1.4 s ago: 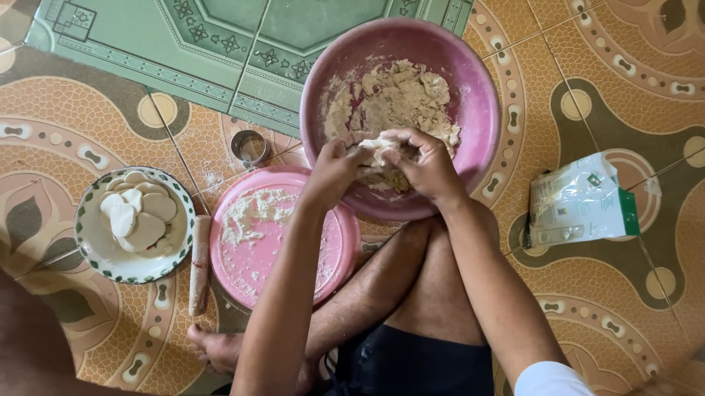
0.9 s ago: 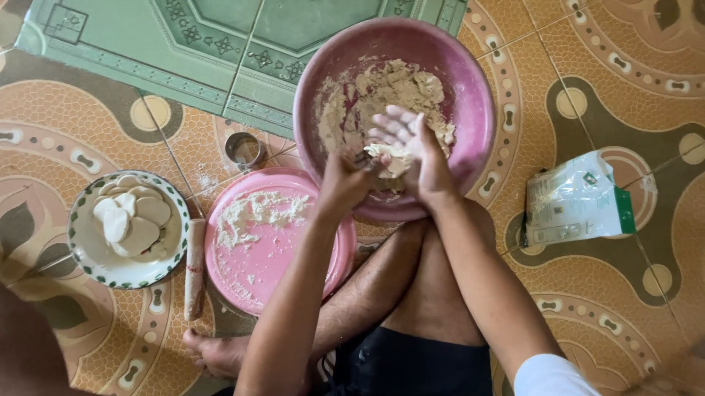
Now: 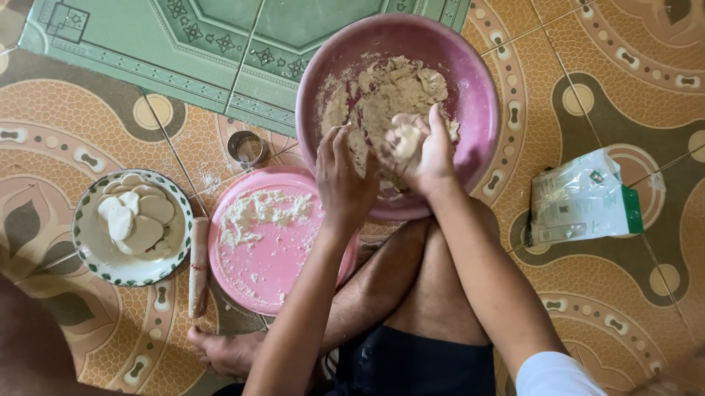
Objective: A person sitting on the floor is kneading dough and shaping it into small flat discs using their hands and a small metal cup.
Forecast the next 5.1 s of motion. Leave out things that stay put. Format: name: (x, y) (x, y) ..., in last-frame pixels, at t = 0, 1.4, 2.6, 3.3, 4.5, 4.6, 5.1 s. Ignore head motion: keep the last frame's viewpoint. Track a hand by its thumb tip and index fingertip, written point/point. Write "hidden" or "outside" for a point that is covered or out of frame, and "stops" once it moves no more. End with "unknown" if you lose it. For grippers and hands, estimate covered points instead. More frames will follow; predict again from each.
white dough piece: (405, 143) (417, 144) (383, 141) (389, 142) (375, 149) stops
left hand: (371, 152)/(350, 127) (359, 143)/(351, 134) (387, 158)/(379, 155) (391, 158)/(383, 146) (380, 159)/(369, 160) (382, 160)/(372, 162) (374, 148)/(374, 151)
right hand: (435, 102)/(400, 119) (438, 100)/(412, 131) (385, 142)/(387, 148) (390, 143)/(393, 147) (383, 145)/(384, 146) (385, 143)/(387, 145) (388, 140)/(388, 143)

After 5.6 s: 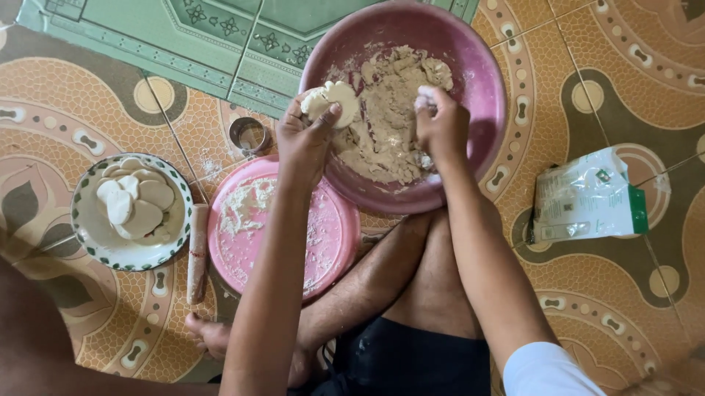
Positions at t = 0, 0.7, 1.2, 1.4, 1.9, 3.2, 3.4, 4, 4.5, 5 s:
white dough piece: (333, 103) (341, 106) (336, 106) (338, 107) (340, 107) (349, 111) (346, 111) stops
left hand: (338, 105)/(325, 93) (354, 112)/(339, 93) (352, 115)/(339, 97) (350, 116)/(337, 95) (357, 116)/(343, 97) (362, 119)/(351, 100) (364, 120)/(352, 102) (356, 120)/(345, 101) stops
right hand: (413, 103)/(414, 90) (374, 132)/(380, 139) (383, 131)/(382, 103) (387, 132)/(396, 111) (397, 129)/(396, 124) (442, 117)/(458, 97) (412, 117)/(417, 104) (388, 159)/(394, 147) (380, 166)/(393, 154) (386, 136)/(395, 124)

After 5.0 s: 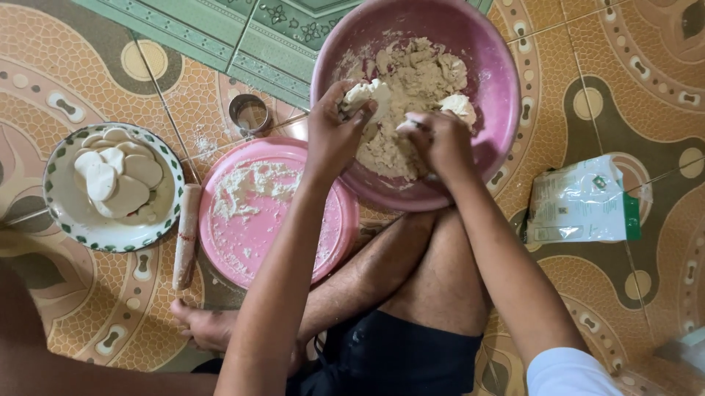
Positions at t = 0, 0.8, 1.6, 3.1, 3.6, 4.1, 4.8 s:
white dough piece: (367, 98) (368, 100) (371, 103) (389, 120) (392, 123) (396, 134) (408, 139)
small crumbly dough clump: (409, 125) hidden (423, 121) (425, 129) (435, 128) (435, 144) (443, 142)
left hand: (380, 108)/(369, 90) (382, 107)/(373, 90) (378, 105)/(368, 85) (413, 132)/(392, 113) (406, 123)/(392, 108) (408, 147)/(402, 114) (408, 153)/(407, 132)
right hand: (401, 129)/(410, 117) (389, 161)/(396, 151) (423, 129)/(428, 115) (423, 124)/(434, 107) (440, 126)/(447, 114) (406, 141)/(413, 143) (407, 134)/(413, 127)

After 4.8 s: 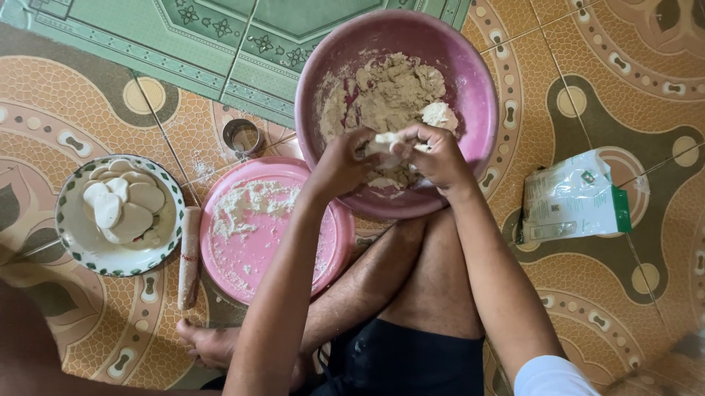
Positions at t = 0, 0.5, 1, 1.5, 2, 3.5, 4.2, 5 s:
white dough piece: (384, 148) (384, 154) (373, 136) (373, 133) (369, 133) (388, 153) (390, 145) (392, 137)
small crumbly dough clump: (419, 148) (415, 143) (433, 137) hidden hidden (440, 144) stops
left hand: (385, 162)/(382, 142) (384, 158)/(380, 148) (367, 141)/(362, 134) (363, 124)/(362, 136) (369, 140)/(357, 138) (393, 150)/(370, 111) (394, 156)/(388, 122) (367, 140)/(341, 107)
right hand: (382, 144)/(389, 137) (399, 130)/(401, 134) (408, 128)/(424, 124) (381, 137)/(392, 119) (381, 141)/(384, 136) (386, 137)/(386, 132) (406, 120)/(392, 128) (398, 109)/(376, 120)

